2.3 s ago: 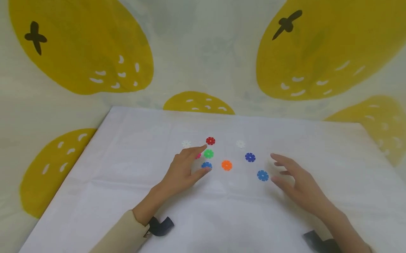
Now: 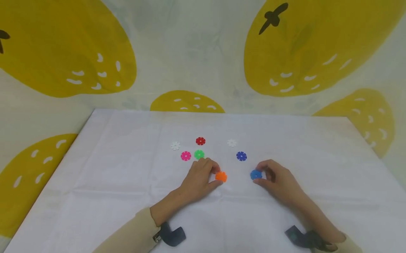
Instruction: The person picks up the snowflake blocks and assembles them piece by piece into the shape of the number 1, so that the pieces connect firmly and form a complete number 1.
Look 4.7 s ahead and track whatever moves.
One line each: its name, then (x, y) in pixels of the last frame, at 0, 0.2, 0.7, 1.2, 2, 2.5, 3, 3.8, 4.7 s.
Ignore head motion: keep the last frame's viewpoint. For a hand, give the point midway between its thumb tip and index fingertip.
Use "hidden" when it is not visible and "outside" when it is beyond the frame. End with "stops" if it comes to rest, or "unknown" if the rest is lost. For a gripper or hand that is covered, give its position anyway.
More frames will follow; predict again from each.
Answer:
orange snowflake block: (221, 177) (221, 179) (222, 182) (211, 176) (210, 174) (212, 176) (211, 176) (213, 179) (213, 182)
light blue snowflake block: (256, 175) (257, 173) (258, 171) (239, 172) (224, 172) (222, 175) (222, 175) (221, 177) (220, 180)
left hand: (224, 178) (226, 180) (227, 182) (216, 177) (213, 175) (216, 176) (216, 177) (218, 179) (217, 182)
right hand: (261, 176) (261, 174) (261, 171) (244, 171) (227, 171) (226, 173) (226, 174) (226, 175) (225, 179)

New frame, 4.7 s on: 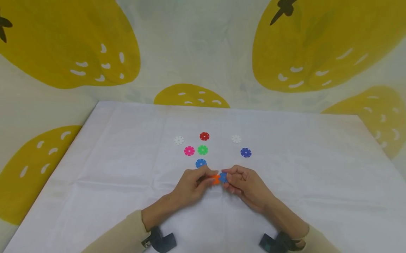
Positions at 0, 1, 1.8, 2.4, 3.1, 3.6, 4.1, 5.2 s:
orange snowflake block: (216, 180) (216, 182) (213, 175) (210, 180) (205, 176) stops
light blue snowflake block: (223, 178) (222, 180) (222, 175) (220, 178) (216, 175) stops
right hand: (228, 177) (227, 180) (228, 173) (228, 178) (250, 152) (251, 153) (250, 153) (250, 155)

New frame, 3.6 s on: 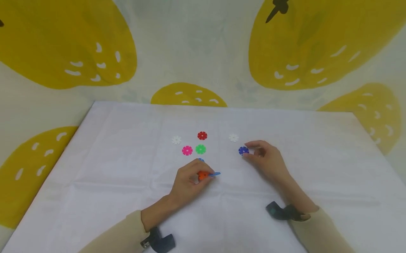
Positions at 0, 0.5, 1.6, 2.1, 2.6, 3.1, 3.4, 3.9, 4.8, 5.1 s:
orange snowflake block: (203, 176) (202, 176) (201, 175) (201, 174) (200, 172) (199, 170) (198, 169) (198, 169) (199, 170) hidden
light blue snowflake block: (214, 174) (213, 173) (213, 172) (212, 172) (212, 170) (211, 167) (211, 167) (211, 167) (211, 170) (211, 172)
dark blue snowflake block: (244, 150) (243, 151) (244, 152) (244, 150) (236, 153) (229, 161) (224, 165) (223, 166) (221, 170) (222, 171)
left hand: (216, 177) (217, 175) (216, 175) (216, 174) (215, 172) (213, 170) (213, 169) (212, 169) (214, 173) (214, 174)
right hand: (249, 151) (248, 151) (247, 154) (246, 150) (238, 153) (232, 159) (228, 165) (226, 165) (225, 169) (225, 170)

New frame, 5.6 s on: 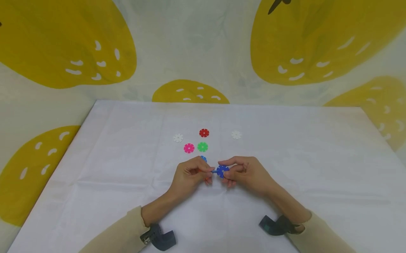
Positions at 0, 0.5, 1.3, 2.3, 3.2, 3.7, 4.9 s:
orange snowflake block: hidden hidden (202, 170) (201, 171) (196, 169) (192, 171) (196, 172)
light blue snowflake block: (213, 171) (213, 173) (212, 169) (210, 169) (205, 168) (200, 167) (203, 169)
dark blue snowflake block: (223, 171) (222, 172) (221, 169) (218, 169) (214, 168) (211, 165) (214, 170)
right hand: (226, 171) (225, 173) (225, 168) (226, 167) (241, 134) stops

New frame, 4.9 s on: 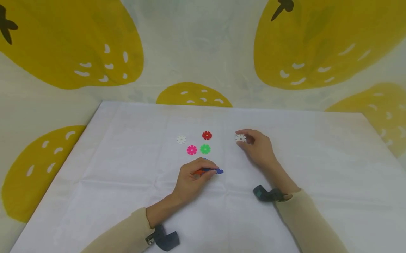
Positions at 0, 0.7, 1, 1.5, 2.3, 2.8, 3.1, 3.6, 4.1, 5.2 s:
white snowflake block: (240, 138) (234, 139) (232, 145) (228, 160) (226, 166) (224, 170) stops
right hand: (242, 137) (234, 139) (233, 144) (232, 159) (230, 166) (229, 170) stops

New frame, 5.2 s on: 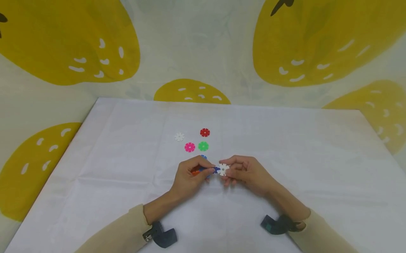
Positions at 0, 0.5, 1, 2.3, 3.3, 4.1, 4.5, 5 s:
light blue snowflake block: (202, 169) (200, 165) (201, 167) (203, 169) (202, 172) (192, 173) (181, 169) (178, 166)
dark blue snowflake block: (215, 169) (212, 166) (214, 168) (215, 171) (211, 170) (199, 170) (188, 167) (184, 162)
white snowflake block: (223, 169) (227, 167) (225, 170) (225, 172) (221, 170) (209, 169) (197, 163) (192, 160)
left hand: (218, 172) (215, 168) (216, 169) (218, 172) (220, 171) (215, 172) (203, 165) (198, 159)
right hand: (227, 170) (231, 164) (230, 169) (228, 170) (228, 167) (219, 164) (225, 151) (213, 153)

